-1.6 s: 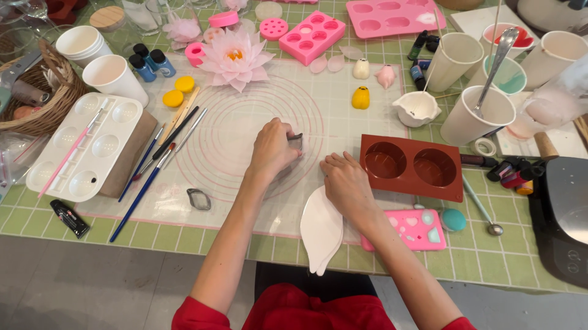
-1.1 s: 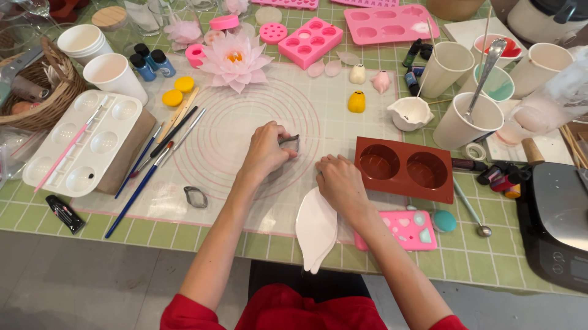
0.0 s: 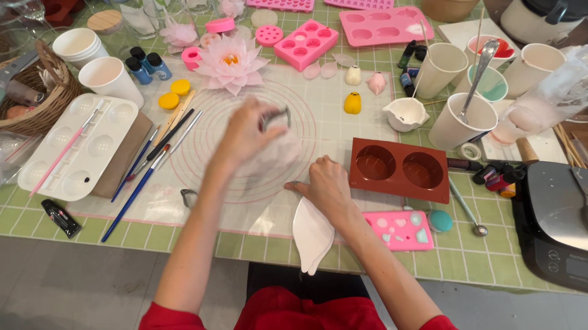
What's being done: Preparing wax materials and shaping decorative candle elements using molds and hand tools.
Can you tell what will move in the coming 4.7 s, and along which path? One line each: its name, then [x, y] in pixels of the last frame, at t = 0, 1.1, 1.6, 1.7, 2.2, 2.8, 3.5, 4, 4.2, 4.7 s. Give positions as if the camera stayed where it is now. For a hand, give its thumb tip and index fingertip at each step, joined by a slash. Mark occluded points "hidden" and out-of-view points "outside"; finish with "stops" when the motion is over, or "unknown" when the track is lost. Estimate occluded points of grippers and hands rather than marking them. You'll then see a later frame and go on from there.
large metal petal cutter: [276, 120] [272, 132] [274, 134] [273, 133] [271, 133] [243, 127] [249, 131] [250, 131] [249, 131] [222, 85]
left hand: [284, 134]/[277, 116] [274, 143]/[273, 127] [272, 144]/[271, 129] [272, 144]/[270, 129] [271, 140]/[270, 124] [247, 138]/[243, 120] [249, 140]/[245, 125] [248, 141]/[246, 125] [249, 140]/[247, 125] [230, 101]/[223, 83]

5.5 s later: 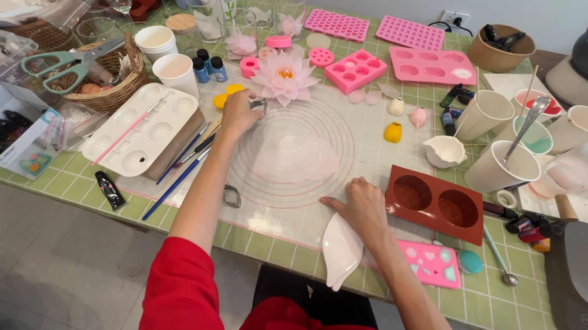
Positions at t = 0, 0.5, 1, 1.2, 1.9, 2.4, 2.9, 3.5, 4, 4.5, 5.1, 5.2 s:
small metal petal cutter: [231, 196] [231, 196] [252, 148] [260, 147] [260, 155] [260, 153] [261, 156] [271, 152] [281, 155] [282, 155] [282, 131] [292, 141]
left hand: [262, 115]/[254, 97] [248, 175]/[226, 169] [254, 160]/[250, 138] [264, 158]/[262, 142] [259, 164]/[262, 150] [258, 162]/[259, 149] [259, 165]/[261, 151] [270, 160]/[271, 146] [281, 163]/[278, 150] [282, 164]/[276, 151] [283, 146]/[279, 131] [291, 151]/[288, 137]

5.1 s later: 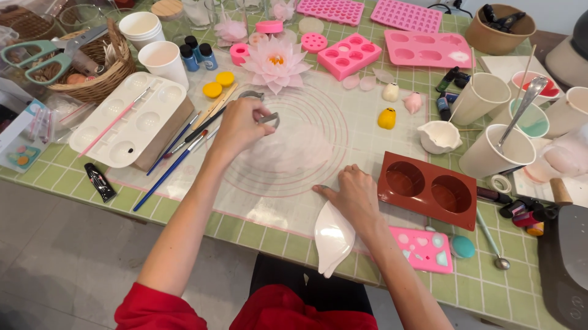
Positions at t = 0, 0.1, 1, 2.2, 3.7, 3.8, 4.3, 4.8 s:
small metal petal cutter: [269, 120] [280, 130] [290, 147] [266, 160] [258, 136] [265, 141] [283, 157] [310, 198]
small pale pink wax petal: hidden hidden hidden hidden hidden hidden [289, 159] [318, 197]
left hand: [273, 136]/[269, 121] [281, 141]/[277, 127] [288, 156]/[286, 145] [254, 164]/[271, 156] [257, 149]/[263, 132] [264, 151]/[268, 134] [274, 159]/[281, 156] [304, 201]/[311, 207]
right hand: [315, 189]/[347, 187] [315, 189]/[346, 187] [316, 189]/[346, 187] [315, 190]/[346, 187] [318, 190]/[348, 187] [317, 190]/[348, 187] [325, 184]/[345, 174] [317, 222]/[322, 203]

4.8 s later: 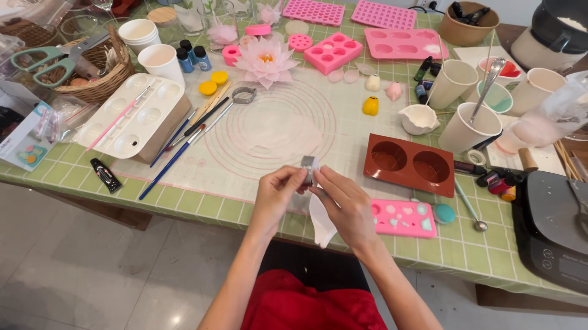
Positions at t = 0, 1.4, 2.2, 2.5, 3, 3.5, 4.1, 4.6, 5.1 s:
small metal petal cutter: [308, 171] [209, 163] stops
white silicone petal veiner mold: [322, 220] [322, 220] [340, 201] [345, 196] [342, 199] [341, 200] [338, 205] [336, 207] [332, 207]
small pale pink wax petal: [315, 168] [326, 206] [316, 219] hidden hidden hidden hidden hidden hidden
left hand: [302, 172]/[308, 179] [308, 200]/[316, 199] [316, 208]/[318, 208] [341, 215]/[341, 214] [339, 220]/[343, 205] [333, 228]/[334, 217] [330, 233]/[333, 222] [327, 229]/[328, 219] [311, 227]/[323, 216]
right hand: [315, 190]/[319, 171] [344, 208]/[329, 206] [366, 179]/[364, 190] [372, 169]/[367, 182] [367, 175]/[363, 186] [364, 180]/[362, 192] [358, 194]/[355, 201] [353, 204]/[350, 205] [336, 243]/[334, 227]

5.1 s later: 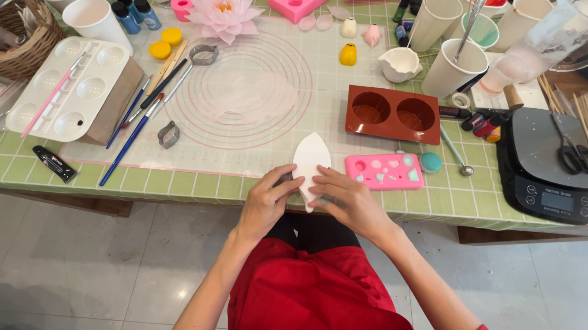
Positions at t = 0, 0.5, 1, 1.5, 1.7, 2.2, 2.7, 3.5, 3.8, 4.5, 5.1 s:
white silicone petal veiner mold: [311, 169] [312, 169] [310, 163] [312, 161] [310, 160] [313, 159] [313, 160] [313, 159] [313, 158] stops
left hand: [290, 191]/[302, 179] [290, 199]/[306, 182] [305, 201]/[312, 192] [304, 191]/[307, 177] [299, 186]/[304, 182] [308, 187]/[308, 170] [304, 176]/[304, 175] [306, 179]/[308, 172] [312, 175]/[314, 171] [322, 183]/[310, 169] [302, 177]/[311, 165]
right hand: [317, 205]/[314, 190] [316, 217]/[314, 192] [320, 210]/[314, 181] [327, 190]/[321, 177] [325, 196]/[319, 175] [336, 180]/[323, 167] [331, 183]/[320, 168] [328, 182]/[321, 172] [323, 183]/[321, 171] [319, 180]/[321, 170] [320, 179]/[317, 168]

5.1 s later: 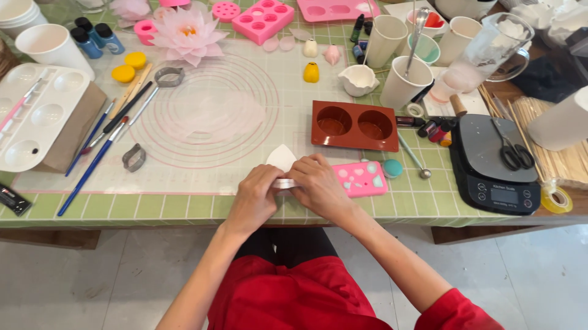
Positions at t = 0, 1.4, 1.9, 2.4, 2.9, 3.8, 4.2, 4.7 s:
white silicone petal veiner mold: [282, 166] [283, 171] [283, 179] [283, 178] [285, 173] stops
small pale pink wax petal: hidden hidden hidden hidden hidden [346, 215] [380, 204] [377, 214]
left hand: [275, 188]/[282, 176] [280, 195]/[281, 182] [286, 224]/[279, 199] [271, 166]/[271, 171] [278, 161]/[278, 169] [321, 221]/[333, 192] [365, 213]/[373, 198] [384, 207]/[394, 200]
right hand: [293, 189]/[289, 179] [296, 190]/[286, 178] [304, 194]/[285, 176] [313, 188]/[303, 193] [291, 175]/[282, 192] [359, 224]/[349, 228] [399, 208]/[384, 216] [400, 174]/[371, 166]

